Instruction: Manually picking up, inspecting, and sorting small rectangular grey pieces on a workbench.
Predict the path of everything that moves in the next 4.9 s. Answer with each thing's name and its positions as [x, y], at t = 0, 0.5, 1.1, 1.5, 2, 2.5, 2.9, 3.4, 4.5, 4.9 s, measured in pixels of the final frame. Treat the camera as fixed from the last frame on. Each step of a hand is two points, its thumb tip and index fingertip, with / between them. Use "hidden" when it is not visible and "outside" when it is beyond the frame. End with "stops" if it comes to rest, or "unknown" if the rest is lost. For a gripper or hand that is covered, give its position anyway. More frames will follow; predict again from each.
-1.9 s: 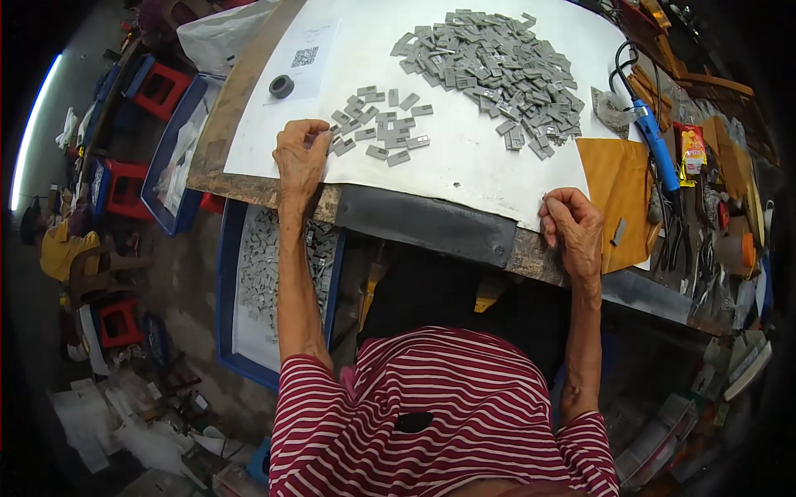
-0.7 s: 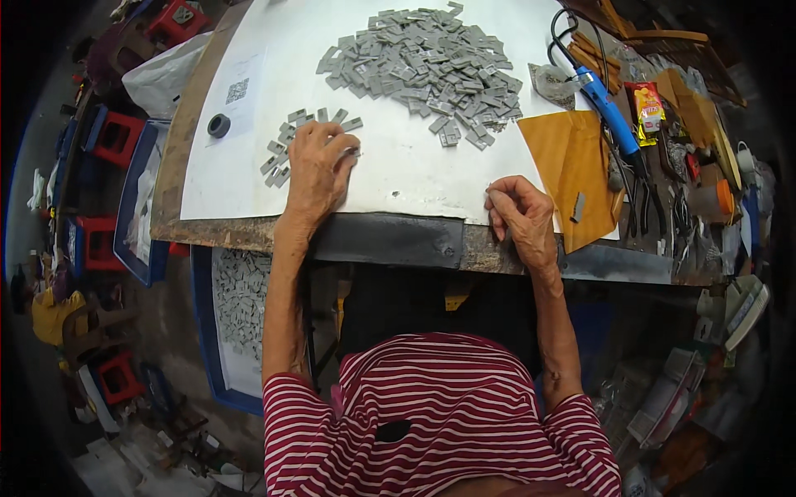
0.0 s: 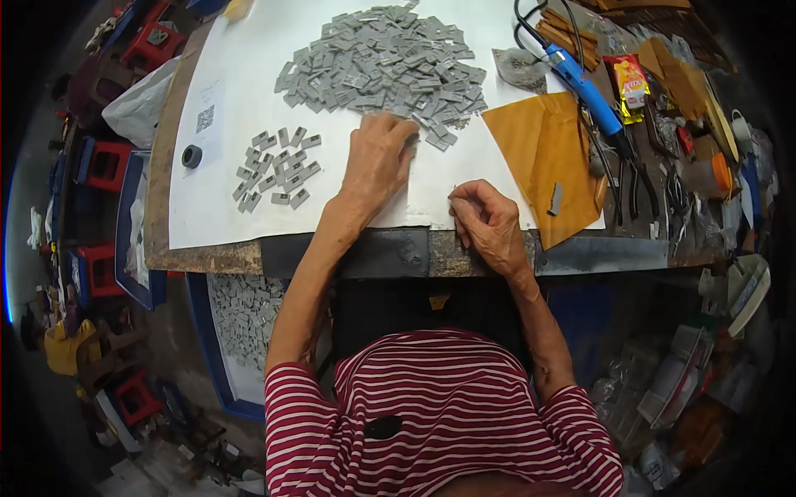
small grey rectangular piece: hidden hidden [413, 158] [413, 162] [416, 165] [433, 169] [435, 172] [447, 184] [456, 182] [458, 187]
tiny metal clip: hidden hidden hidden hidden hidden hidden hidden [523, 186] [473, 178] [470, 183]
left hand: [408, 150]/[416, 131] [418, 164]/[409, 151] [424, 168]/[407, 157] [427, 170]/[411, 157] [425, 173]/[415, 159] [448, 176]/[440, 166] [451, 181]/[443, 170] [452, 173]/[461, 171] [452, 187]/[463, 170] [454, 188]/[466, 175]
right hand: [455, 201]/[452, 202] [512, 213]/[512, 208] [565, 187]/[564, 181] [565, 188]/[565, 182] [564, 187]/[565, 181] [566, 186]/[568, 183] [568, 184]/[569, 180] [531, 185]/[526, 187] [479, 177]/[477, 174] [478, 184]/[476, 179]

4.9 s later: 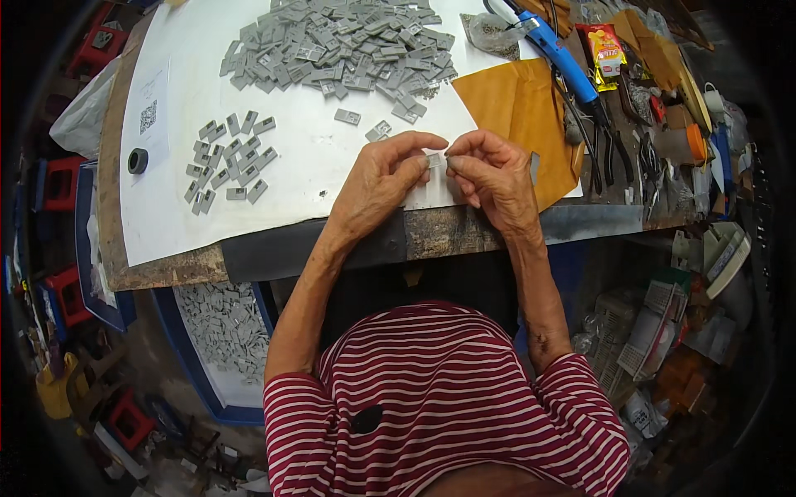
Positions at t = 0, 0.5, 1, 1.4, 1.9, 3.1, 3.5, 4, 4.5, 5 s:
small grey rectangular piece: [433, 163] [437, 174] [435, 183] [432, 182] [443, 171] [299, 146] stops
small grey rectangular piece: [347, 117] [347, 117] [347, 117] [347, 117] [347, 117] [347, 117] [347, 117] [352, 114] [402, 118] [441, 151]
left hand: [429, 164]/[441, 149] [430, 165]/[437, 168] [432, 167]/[438, 161] [431, 166]/[437, 160] [441, 179]/[443, 167] [298, 154]/[293, 143] [327, 132]/[330, 112] [344, 120]/[348, 111] [394, 127]/[393, 111] [435, 146]/[440, 131]
right hand: [455, 158]/[452, 152] [448, 173]/[452, 165] [447, 181]/[455, 172] [442, 177]/[444, 171] [458, 163]/[456, 164] [457, 160]/[452, 166] [468, 166]/[462, 171] [550, 158]/[546, 161] [542, 158]/[543, 152] [539, 158]/[541, 153]

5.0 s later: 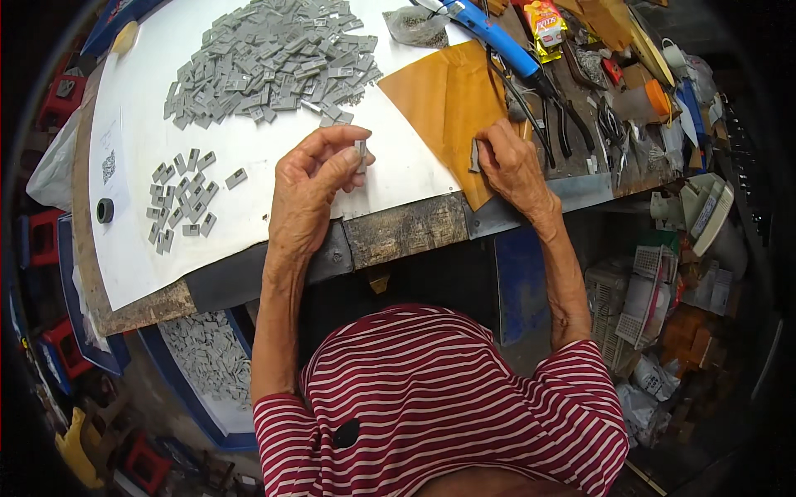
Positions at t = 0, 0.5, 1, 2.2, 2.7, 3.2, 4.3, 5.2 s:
small grey rectangular piece: [361, 155] [376, 164] [378, 161] [363, 166] [375, 173] [382, 179] [380, 178] [385, 173]
tiny metal clip: hidden hidden [461, 139] [388, 169] [391, 170] [392, 180] hidden hidden
left hand: [357, 152]/[364, 135] [368, 165]/[368, 147] [373, 164]/[377, 146] [365, 162]/[384, 146] [371, 167]/[383, 164] [376, 173]/[389, 163] [374, 173]/[386, 164] [388, 182]/[387, 161]
right hand: [483, 142]/[484, 137] [485, 142]/[487, 137] [468, 137]/[466, 146] [395, 167]/[396, 175] [399, 169]/[401, 176] [400, 177]/[405, 181] [391, 170]/[393, 173] [401, 171]/[399, 167]

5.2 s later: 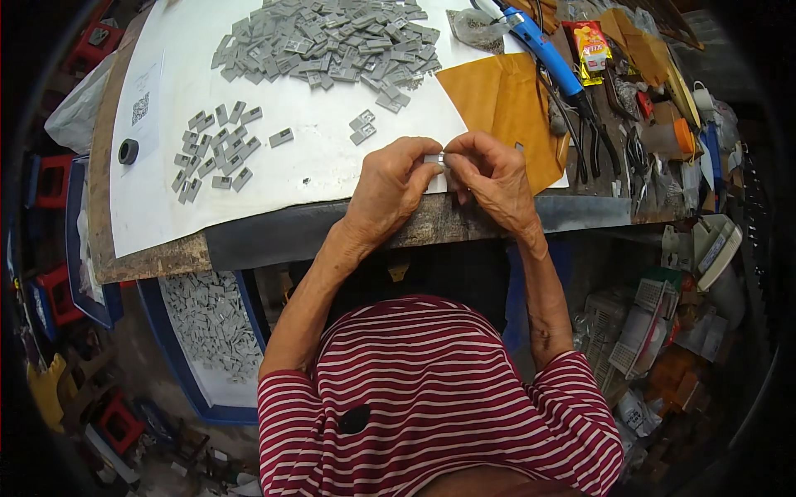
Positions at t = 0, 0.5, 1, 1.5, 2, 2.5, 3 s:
small grey rectangular piece: [435, 159] [440, 165] [441, 163] [421, 163] [307, 113] [286, 110] hidden
left hand: [436, 169]/[438, 149] [436, 172]/[442, 152] [434, 174]/[439, 158] [416, 171]/[418, 156] [311, 123]/[303, 116] [283, 116]/[275, 109] [301, 117]/[298, 106]
right hand: [449, 160]/[447, 156] [452, 162]/[452, 163] [451, 157]/[449, 157] [435, 154]/[431, 155] [429, 153]/[422, 154] [426, 158]/[421, 157] [446, 167]/[439, 164]

